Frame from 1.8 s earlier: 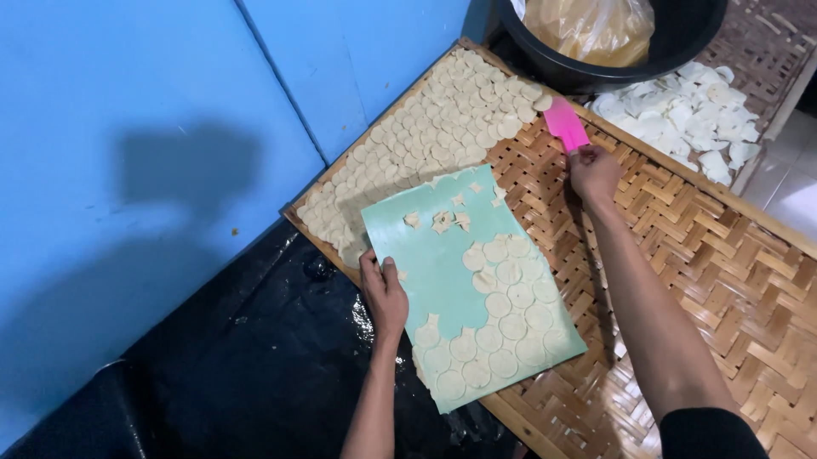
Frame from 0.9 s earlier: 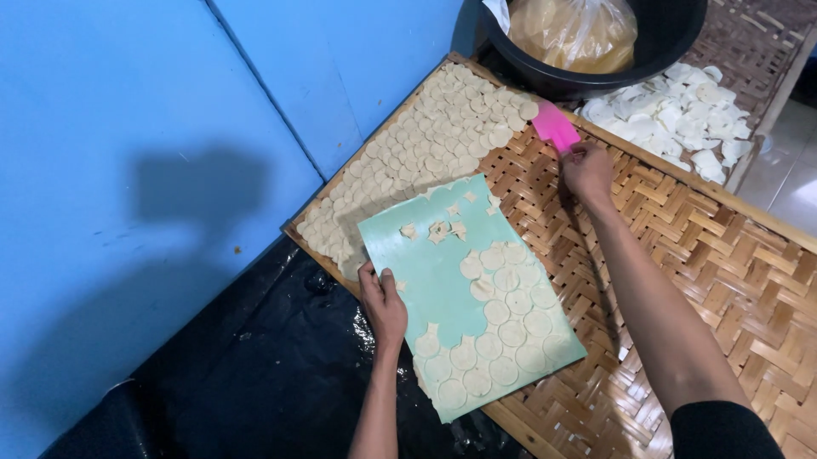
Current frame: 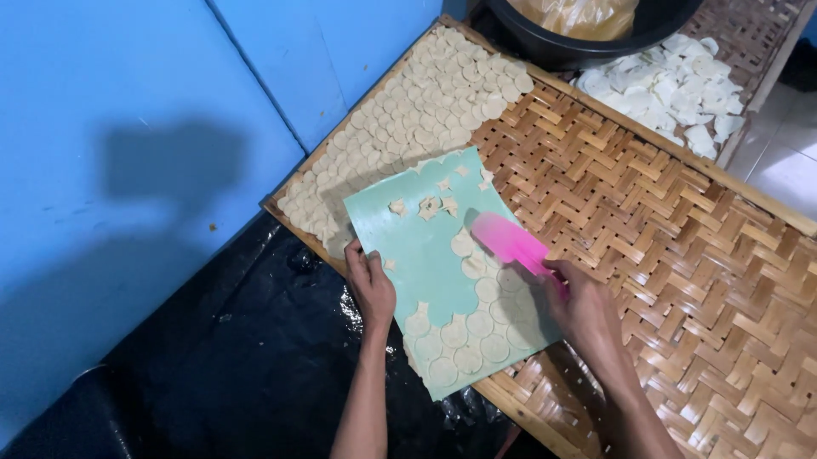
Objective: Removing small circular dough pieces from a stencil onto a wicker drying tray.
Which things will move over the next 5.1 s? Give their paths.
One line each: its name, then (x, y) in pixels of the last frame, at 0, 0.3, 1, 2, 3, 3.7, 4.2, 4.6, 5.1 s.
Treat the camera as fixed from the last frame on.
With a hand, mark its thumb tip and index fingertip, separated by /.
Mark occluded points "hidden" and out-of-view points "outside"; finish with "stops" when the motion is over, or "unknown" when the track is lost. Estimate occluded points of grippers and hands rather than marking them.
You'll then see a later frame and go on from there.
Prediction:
pink plastic spatula: (516, 247) (518, 257) (502, 256) (469, 243) (438, 220) (515, 109) (489, 76) (481, 90) (521, 242)
green stencil sheet: (457, 272) (457, 274) (459, 272) (458, 272) (469, 278) (472, 280) (471, 276) stops
round dough piece: (462, 244) (462, 244) (460, 242) (423, 261) (422, 261) (508, 148) (492, 119) (485, 124) (496, 122)
left hand: (374, 253)/(368, 238) (375, 254)/(369, 240) (375, 254)/(370, 240) (389, 253)/(390, 243) (419, 257)/(411, 258) (409, 253)/(400, 256) (404, 251)/(397, 255) (401, 251)/(397, 249) (385, 251)/(355, 227)
right hand: (545, 280)/(548, 262) (547, 290)/(553, 274) (531, 284)/(534, 270) (476, 293)/(490, 279) (426, 261)/(430, 263) (512, 143)/(517, 136) (494, 114)/(502, 103) (495, 118)/(505, 107) (561, 271)/(562, 258)

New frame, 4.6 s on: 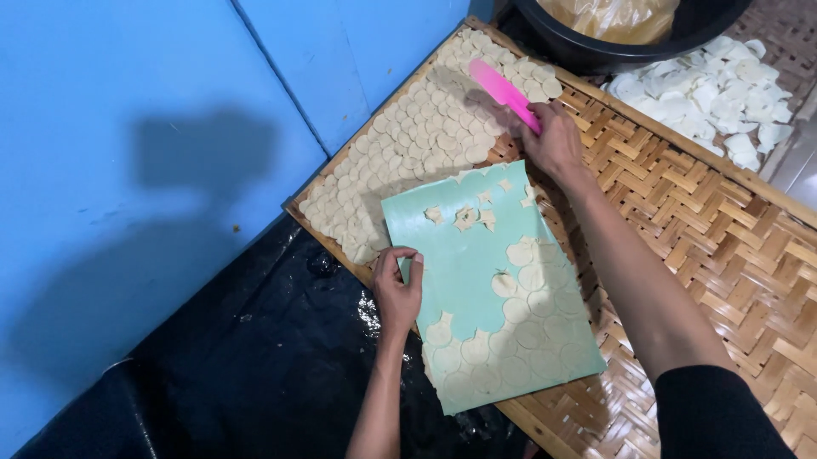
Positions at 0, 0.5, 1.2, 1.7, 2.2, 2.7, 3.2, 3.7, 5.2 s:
pink plastic spatula: (506, 94) (542, 253) (558, 284) (542, 274) (522, 294) (517, 297) (505, 303) (515, 302) (521, 311)
round dough piece: (504, 284) (504, 284) (504, 284) (499, 258) (470, 289) (470, 289) (463, 292) (475, 296) (474, 300)
left hand: (418, 257)/(414, 254) (401, 257)/(372, 231) (402, 258)/(376, 232) (402, 256)/(377, 231) (402, 258)/(377, 232) (412, 259)/(404, 239) (441, 274)/(441, 266) (459, 288)/(451, 266) (426, 272)/(422, 265)
right hand: (519, 123)/(530, 111) (583, 285)/(585, 271) (591, 316)/(597, 307) (573, 319)/(575, 304) (568, 332)/(565, 310) (557, 334)/(560, 316) (545, 336)/(547, 321) (554, 338)/(557, 324) (555, 343)/(558, 331)

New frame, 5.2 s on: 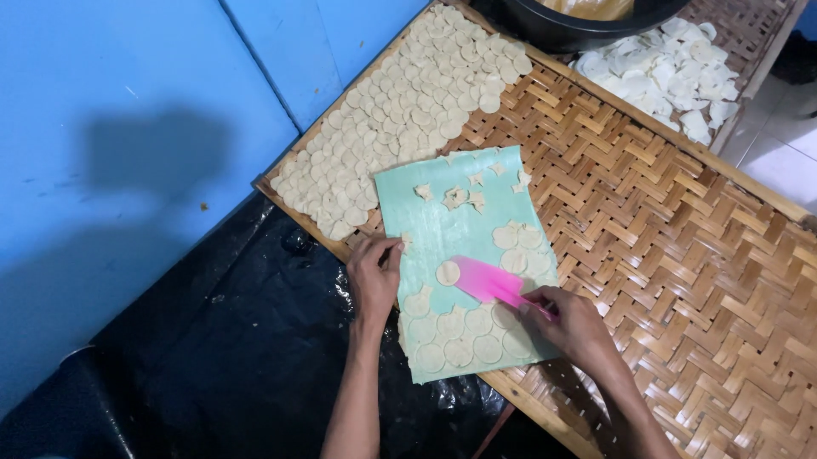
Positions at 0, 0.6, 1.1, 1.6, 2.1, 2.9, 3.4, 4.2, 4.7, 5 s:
pink plastic spatula: (493, 283) (487, 287) (528, 139) (510, 116) (533, 178) (520, 227) (514, 201) (529, 224) (519, 231) (514, 227)
green stencil sheet: (467, 264) (470, 265) (472, 267) (474, 264) (444, 239) (449, 248) stops
round dough piece: (448, 273) (443, 275) (490, 116) (478, 102) (488, 100) stops
round dough piece: (506, 237) (506, 237) (506, 237) (506, 237) (506, 237) (479, 214) (480, 217) (482, 217) (480, 217) (476, 210)
left hand: (400, 247)/(396, 240) (388, 246)/(381, 255) (405, 260)/(394, 263) (406, 258)/(398, 249) (369, 235)/(375, 238) (373, 236)/(379, 220) (375, 233)/(384, 231) stops
right hand: (525, 311)/(528, 300) (523, 313)/(527, 305) (550, 173)/(556, 167) (534, 141)/(537, 130) (569, 218)/(569, 199) (549, 256)/(553, 247) (542, 231)/(544, 221) (564, 254)/(566, 243) (549, 257)/(551, 250) (544, 255)/(542, 256)

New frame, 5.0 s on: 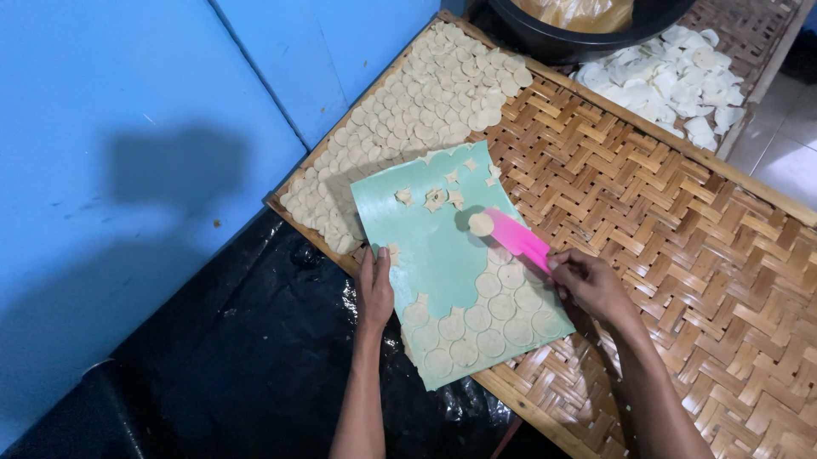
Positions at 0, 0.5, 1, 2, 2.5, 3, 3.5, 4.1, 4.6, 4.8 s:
pink plastic spatula: (521, 240) (537, 129) (537, 116) (558, 235) (529, 209) (528, 207) (530, 201) (509, 182) (530, 198) (525, 189)
green stencil sheet: (458, 263) (459, 264) (462, 263) (445, 243) stops
round dough piece: (481, 224) (506, 109) stops
left hand: (383, 250)/(392, 247) (383, 250)/(392, 244) (384, 261)/(396, 242) (380, 248)/(380, 235) (383, 251)/(374, 233) (382, 253)/(377, 237) stops
right hand: (552, 268)/(550, 268) (552, 157)/(558, 155) (559, 148)/(561, 133) (584, 273)/(589, 261) (561, 240)/(558, 222) (576, 238)/(565, 215) (584, 227)/(571, 206) (556, 209)/(545, 191) (581, 222)/(572, 205) (570, 214)/(560, 195)

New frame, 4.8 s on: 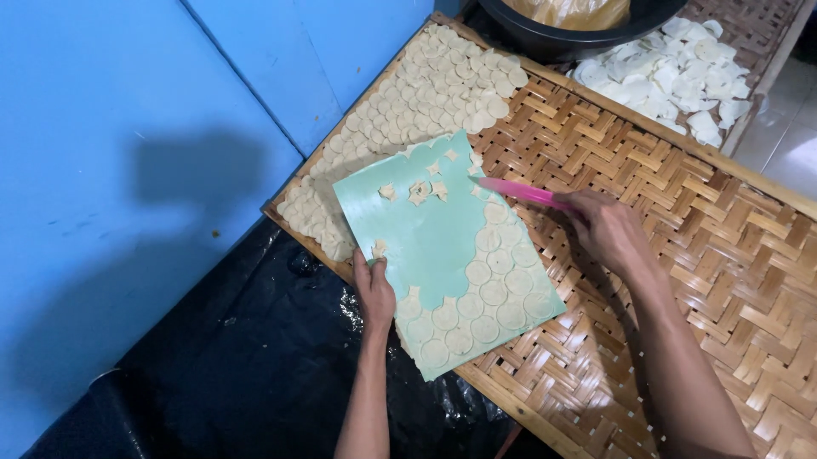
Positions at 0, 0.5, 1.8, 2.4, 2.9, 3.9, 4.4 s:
pink plastic spatula: (521, 193) (530, 202) (544, 202) (538, 201) (528, 217) (490, 221) (461, 247)
round dough piece: (495, 213) (495, 213) (495, 213) (495, 213) (489, 214) (449, 216) (419, 251)
right hand: (567, 217)/(557, 198) (580, 226)/(568, 208) (580, 223)/(582, 211) (576, 220)/(578, 210) (561, 232)/(560, 220) (534, 231)/(526, 226) (496, 254)/(496, 255)

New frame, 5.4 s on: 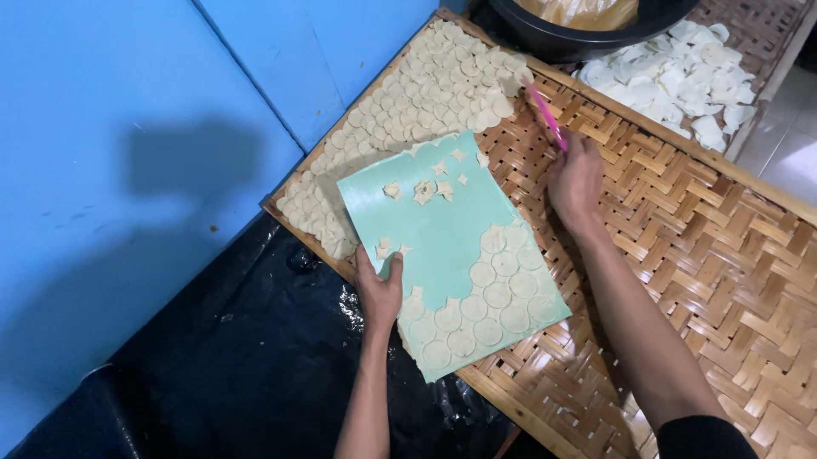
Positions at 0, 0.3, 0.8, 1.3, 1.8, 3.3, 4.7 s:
pink plastic spatula: (545, 115) (526, 118) (522, 204) (546, 244) (517, 208) (550, 243) (547, 183)
round dough piece: (522, 84) (506, 99) (514, 95) stops
round dough piece: (493, 241) (493, 241) (493, 241) (493, 241) (493, 241) (493, 241) (514, 164)
right hand: (565, 153)/(562, 131) (550, 156)/(546, 131) (555, 235)/(557, 216) (584, 283)/(585, 264) (552, 240)/(550, 223) (582, 281)/(585, 263) (567, 222)/(572, 208)

